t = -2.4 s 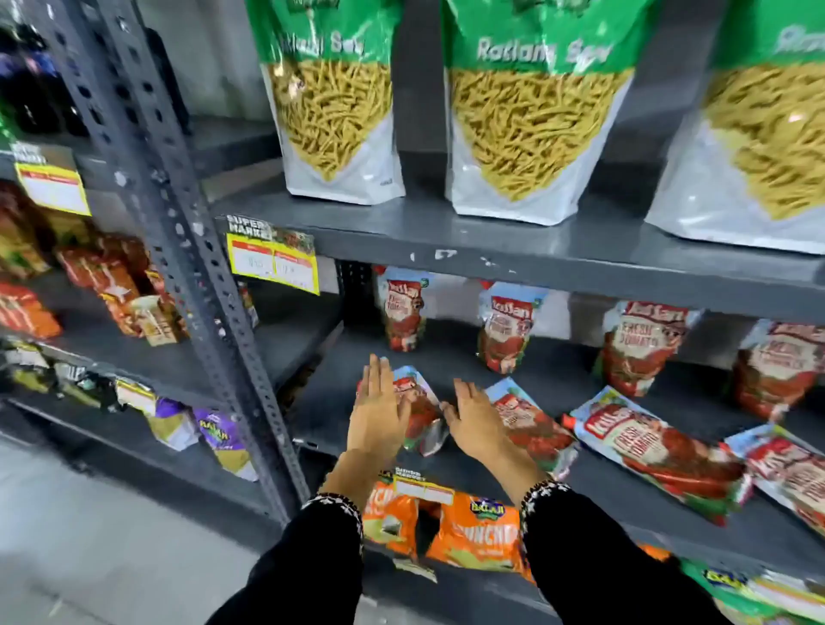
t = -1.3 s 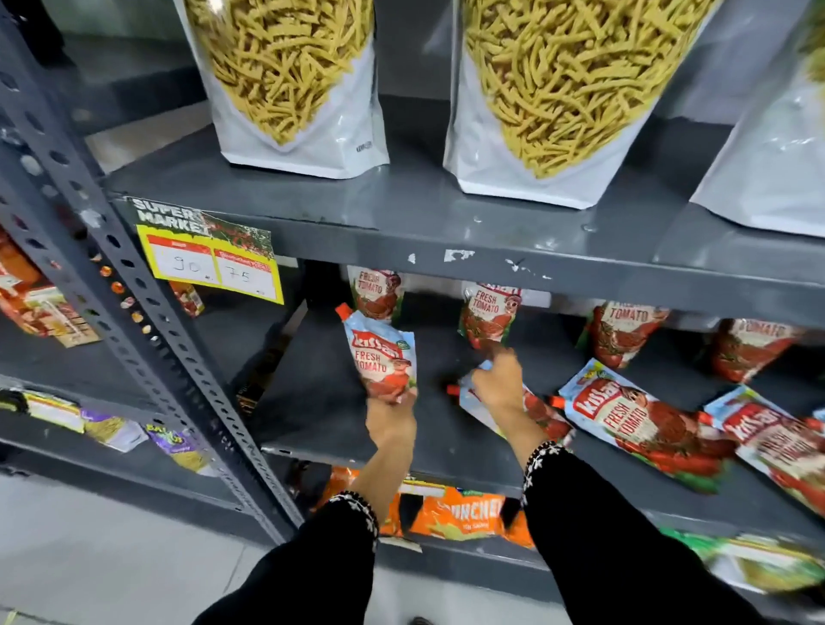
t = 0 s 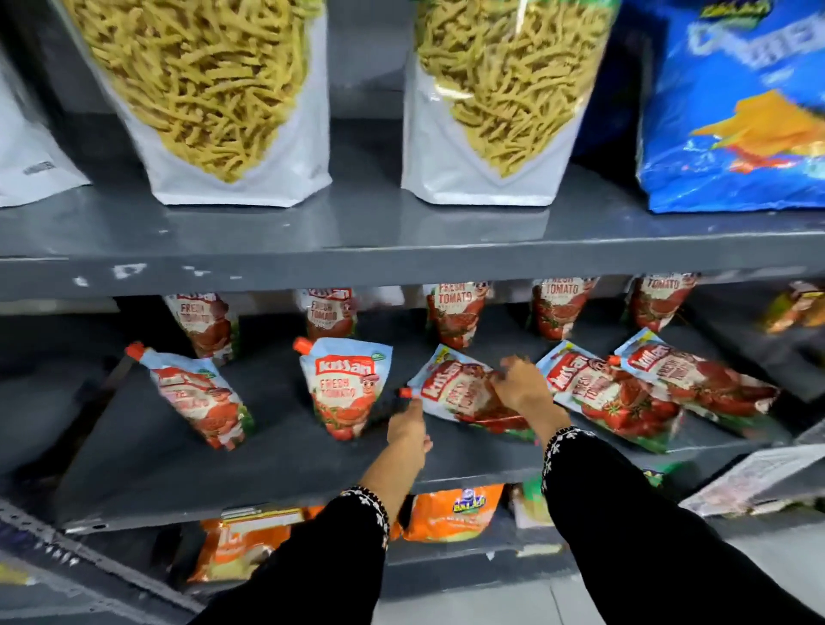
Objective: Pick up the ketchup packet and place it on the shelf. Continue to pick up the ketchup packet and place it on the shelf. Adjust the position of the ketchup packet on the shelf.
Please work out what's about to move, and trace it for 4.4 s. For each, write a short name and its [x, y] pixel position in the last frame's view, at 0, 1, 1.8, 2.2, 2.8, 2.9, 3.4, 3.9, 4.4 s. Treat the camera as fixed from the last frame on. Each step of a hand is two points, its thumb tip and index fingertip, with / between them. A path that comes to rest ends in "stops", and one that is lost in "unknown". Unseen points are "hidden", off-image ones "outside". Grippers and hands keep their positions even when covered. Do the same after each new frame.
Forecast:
large Kissan ketchup pouch: [469, 393] [494, 359] stops
large Kissan ketchup pouch: [608, 396] [608, 396] [604, 394] [617, 357] [634, 359] stops
large Kissan ketchup pouch: [692, 379] [692, 379] [692, 379] [692, 379] [680, 382] [693, 382] [724, 344] [734, 353] [731, 345]
left hand: [415, 393]/[420, 415] [464, 368]/[445, 380] [592, 385]/[560, 394] [592, 346]/[578, 346] [670, 376]/[684, 394] [684, 375]/[685, 392] [725, 367]/[696, 355] [734, 361]/[709, 371] [724, 352]/[701, 363]
right hand: [493, 376]/[502, 367] [522, 393]/[519, 371] [635, 392]/[655, 390] [636, 387]/[621, 357] [702, 376]/[715, 365] [708, 378]/[715, 378] [746, 372]/[751, 360] [741, 386]/[734, 367] [729, 377]/[723, 360]

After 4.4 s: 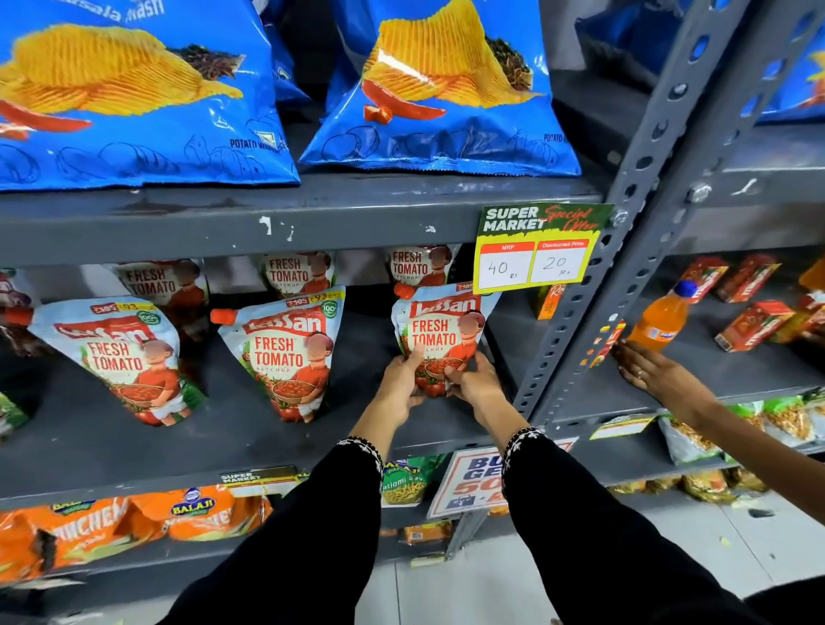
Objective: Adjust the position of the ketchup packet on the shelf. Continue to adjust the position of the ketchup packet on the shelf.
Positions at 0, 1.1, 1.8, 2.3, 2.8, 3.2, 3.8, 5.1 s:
small Kissan ketchup pouch: [8, 415] [8, 415] [8, 415] [8, 415] [8, 415] [8, 415] [8, 415] outside
large Kissan ketchup pouch: [286, 354] [294, 354] [304, 343] [307, 343] [320, 350] stops
large Kissan ketchup pouch: [441, 336] [458, 339] stops
left hand: [422, 344]/[421, 355] [259, 363]/[281, 379] [269, 357]/[281, 375] [223, 369]/[242, 391] [67, 380]/[103, 399] [73, 362]/[112, 370] [86, 361]/[118, 373] outside
right hand: [441, 371]/[455, 351] [303, 393]/[316, 384] [312, 378]/[322, 374] [298, 395]/[320, 402] [153, 389]/[183, 386] [155, 376]/[177, 375] [159, 374]/[178, 373] outside/[19, 396]

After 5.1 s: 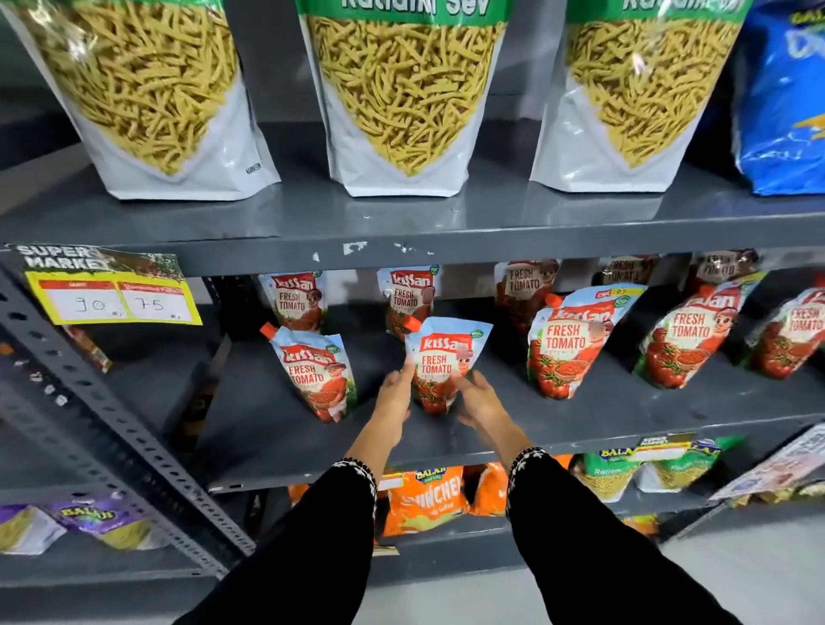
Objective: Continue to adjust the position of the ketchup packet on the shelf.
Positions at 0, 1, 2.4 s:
small Kissan ketchup pouch: [317, 374] [317, 374] [293, 374]
small Kissan ketchup pouch: [441, 363] [424, 359] [418, 360]
left hand: [410, 357]/[406, 369] [390, 357]/[392, 368] [234, 366]/[268, 377]
right hand: [454, 372]/[466, 369] [433, 369]/[442, 375] [310, 379]/[306, 382]

